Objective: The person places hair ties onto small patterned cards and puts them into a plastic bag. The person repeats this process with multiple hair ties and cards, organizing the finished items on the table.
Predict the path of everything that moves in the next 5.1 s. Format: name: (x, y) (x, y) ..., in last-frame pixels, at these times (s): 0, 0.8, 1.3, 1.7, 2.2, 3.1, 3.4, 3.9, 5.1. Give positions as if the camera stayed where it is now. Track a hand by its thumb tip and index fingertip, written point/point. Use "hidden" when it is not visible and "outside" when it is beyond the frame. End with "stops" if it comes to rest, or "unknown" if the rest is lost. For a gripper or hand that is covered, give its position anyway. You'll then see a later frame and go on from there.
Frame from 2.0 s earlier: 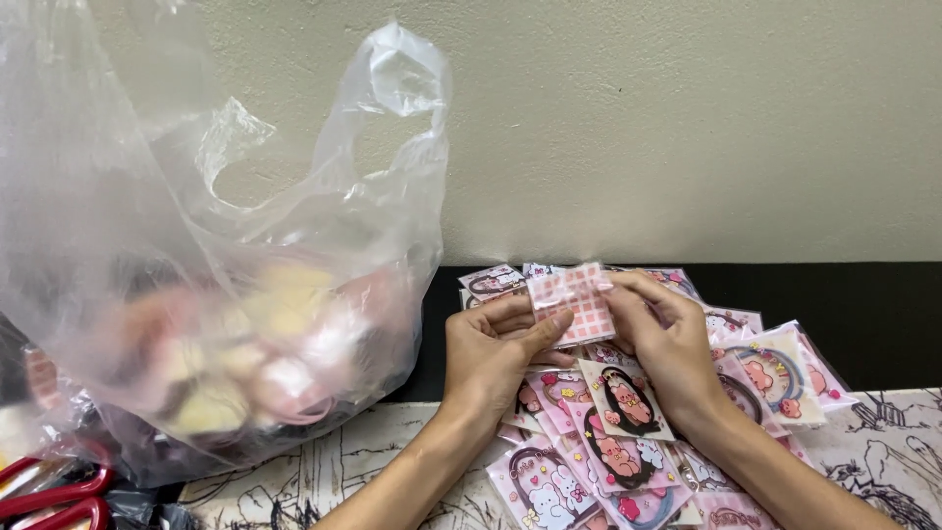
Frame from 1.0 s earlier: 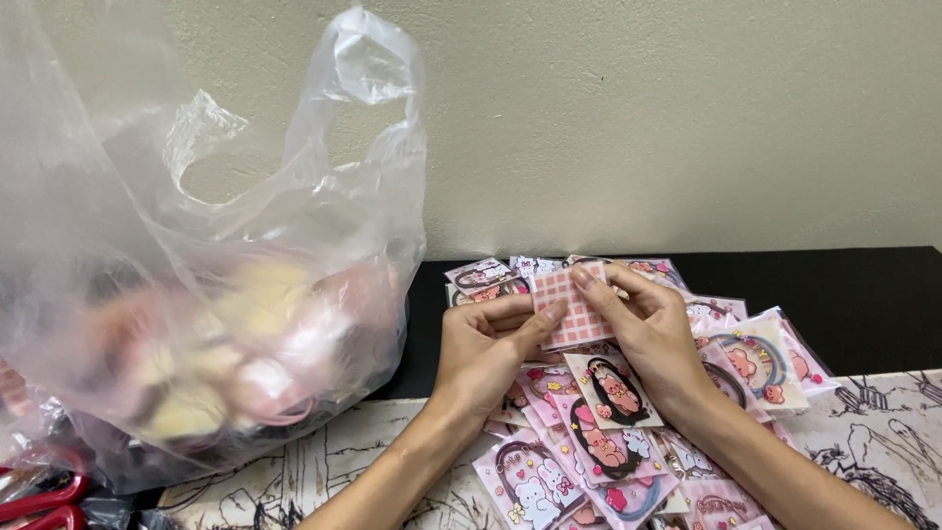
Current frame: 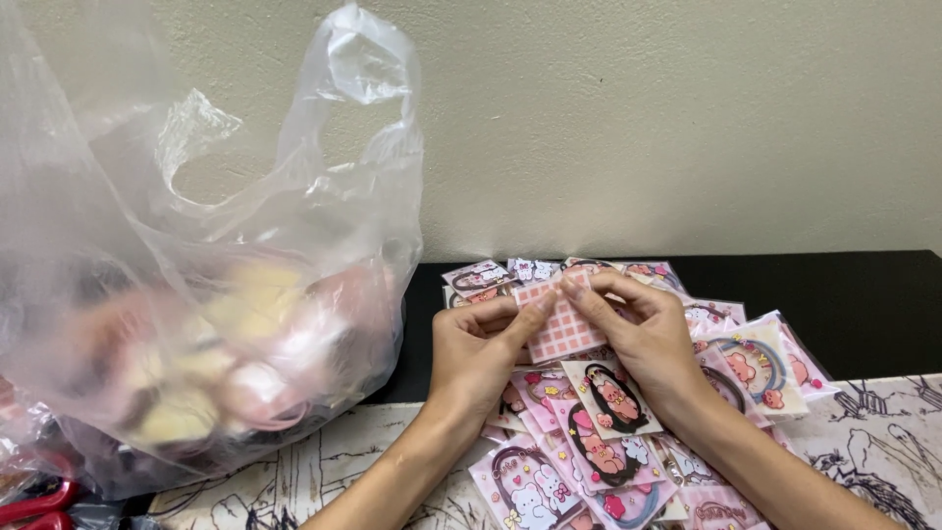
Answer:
pink checkered card: (559, 318) (561, 332) (552, 343) (550, 313) (548, 317) (556, 305) (562, 304) (686, 194) hidden
purple hair tie: hidden hidden hidden (558, 295) (546, 291) (532, 288) (549, 287) (682, 175) hidden
translucent plastic bag: (200, 303) (200, 303) (200, 303) (200, 303) (200, 303) (200, 303) (200, 303) (200, 303) (252, 303)
left hand: (553, 300)/(557, 308) (555, 314)/(559, 292) (581, 359)/(575, 385) (542, 303)/(555, 306) (533, 294)/(545, 335) (525, 290)/(553, 321) (527, 286)/(552, 321) outside outside
right hand: (564, 294)/(563, 298) (547, 325)/(581, 274) (571, 324)/(563, 280) (588, 283)/(583, 271) (562, 298)/(580, 271) (571, 287)/(548, 282) (588, 279)/(560, 281) (644, 163)/(604, 154) (243, 228)/(225, 207)

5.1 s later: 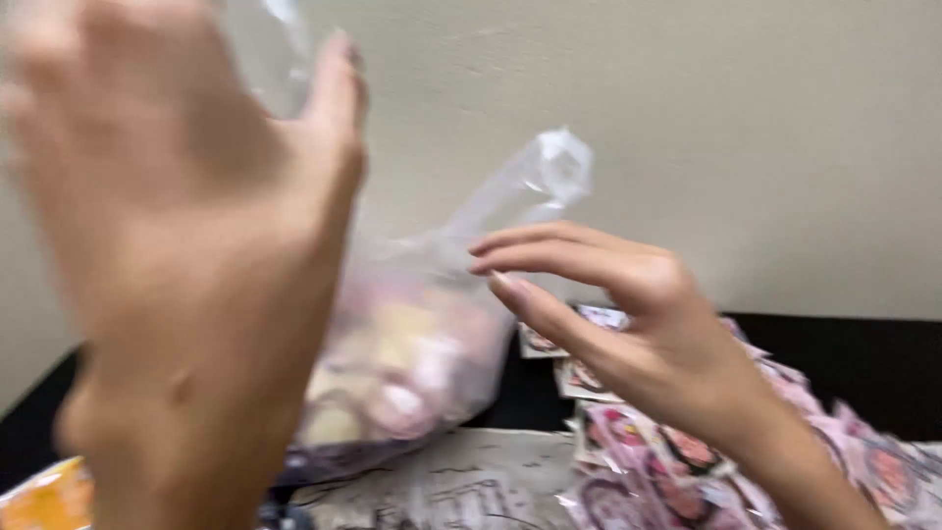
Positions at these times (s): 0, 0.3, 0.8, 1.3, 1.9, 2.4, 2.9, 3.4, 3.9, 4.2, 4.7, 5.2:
yellow checkered card: hidden hidden (724, 527) (724, 527) (674, 382) (712, 378) (723, 375) (695, 363) (693, 359) (680, 361) (648, 361) (652, 384)
pile of packaged hair ties: (692, 439) (738, 450) (712, 433) (677, 417) (663, 416) stops
translucent plastic bag: (386, 331) (332, 324) stops
left hand: (341, 42)/(209, 76) (825, 376)/(853, 198) outside/(716, 394) (714, 458)/(696, 376) (665, 379)/(655, 348) (685, 405)/(666, 346) (694, 408)/(676, 361) (671, 389)/(660, 360) (676, 394)/(661, 367) (656, 364)/(652, 368) (656, 362)/(659, 369) (665, 366)/(656, 416)
right hand: (505, 299)/(473, 279) outside/(755, 359) (750, 490)/(724, 363) (713, 487)/(694, 376) (690, 402)/(685, 350) (722, 362)/(714, 343) (732, 349)/(744, 334) (687, 371)/(709, 326) (695, 362)/(698, 353) (700, 362)/(717, 358) (664, 386)/(665, 336) (673, 381)/(662, 365)

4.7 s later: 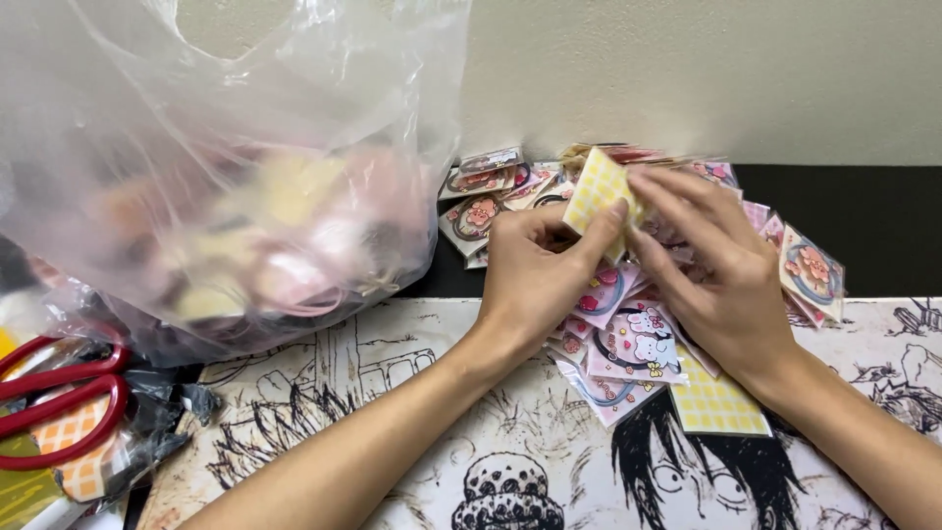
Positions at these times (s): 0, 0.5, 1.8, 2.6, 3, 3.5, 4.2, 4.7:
yellow checkered card: (605, 200) (609, 230) (615, 198) (651, 213) (641, 212) (633, 206) (581, 189) (596, 166)
left hand: (622, 209)/(628, 221) (632, 211)/(617, 274) (629, 215)/(642, 257) (645, 241)/(658, 207) (643, 239)/(653, 206) (625, 217)/(629, 254) (578, 182)/(589, 234) (605, 202)/(577, 129)
right hand: (633, 240)/(637, 175) (644, 235)/(633, 216) (634, 246)/(639, 200) (651, 243)/(657, 232) (648, 241)/(653, 230) (645, 250)/(642, 235) (627, 257)/(635, 245) (637, 246)/(619, 212)

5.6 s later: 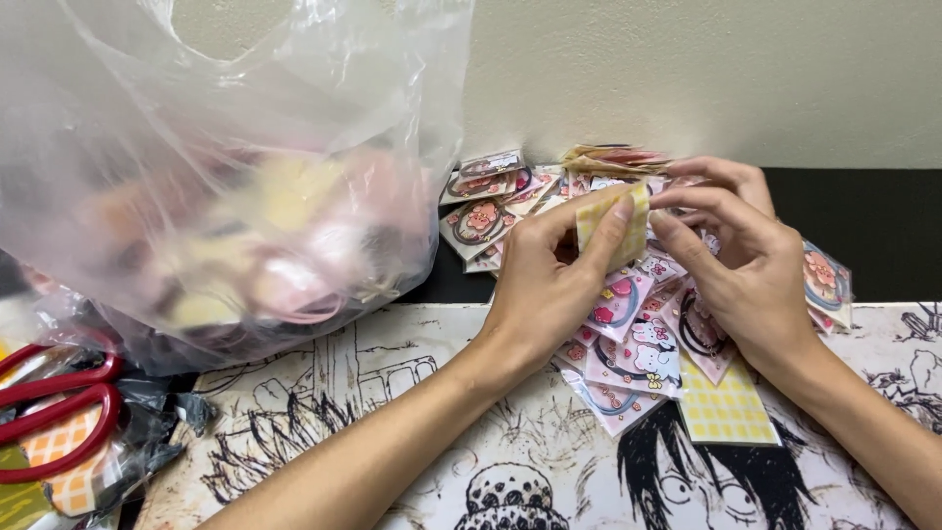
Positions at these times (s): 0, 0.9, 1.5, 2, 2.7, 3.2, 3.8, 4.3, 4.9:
yellow checkered card: (612, 224) (657, 214) (639, 215) (609, 220) (649, 233) (660, 242) (651, 242) (640, 255) (642, 276)
left hand: (633, 215)/(641, 183) (639, 223)/(647, 203) (630, 229)/(636, 206) (643, 241)/(614, 196) (650, 236)/(648, 228) (661, 245)/(664, 236) (654, 225)/(649, 229) (642, 219)/(642, 222) (645, 226)/(653, 249)
right hand: (659, 224)/(653, 205) (697, 206)/(702, 210) (798, 178)/(802, 188) (656, 240)/(655, 195) (711, 201)/(658, 212) (680, 217)/(656, 221) (676, 215)/(665, 228) (664, 228)/(648, 225) (658, 243)/(712, 181)

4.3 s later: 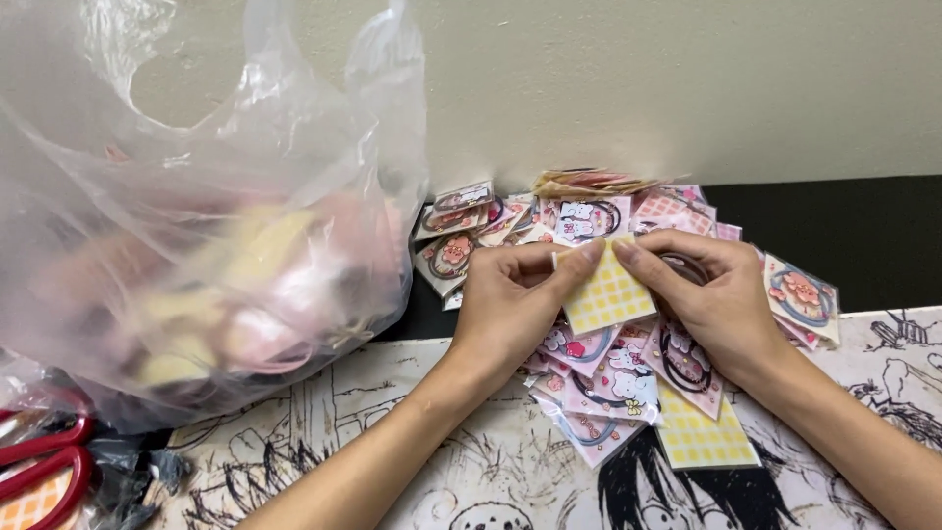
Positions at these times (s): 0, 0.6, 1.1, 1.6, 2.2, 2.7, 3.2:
yellow checkered card: (603, 284) (606, 305) (596, 323) (585, 292) (586, 288) (648, 265) hidden
left hand: (598, 252)/(603, 252) (603, 258)/(615, 278) (640, 309)/(637, 313) (572, 241)/(582, 278) (571, 239)/(595, 253) (624, 224)/(617, 227) outside
right hand: (624, 256)/(610, 253) (618, 273)/(663, 211) (575, 344)/(609, 235) (624, 259)/(639, 231) (651, 231)/(615, 255) (714, 221)/(685, 235) unknown

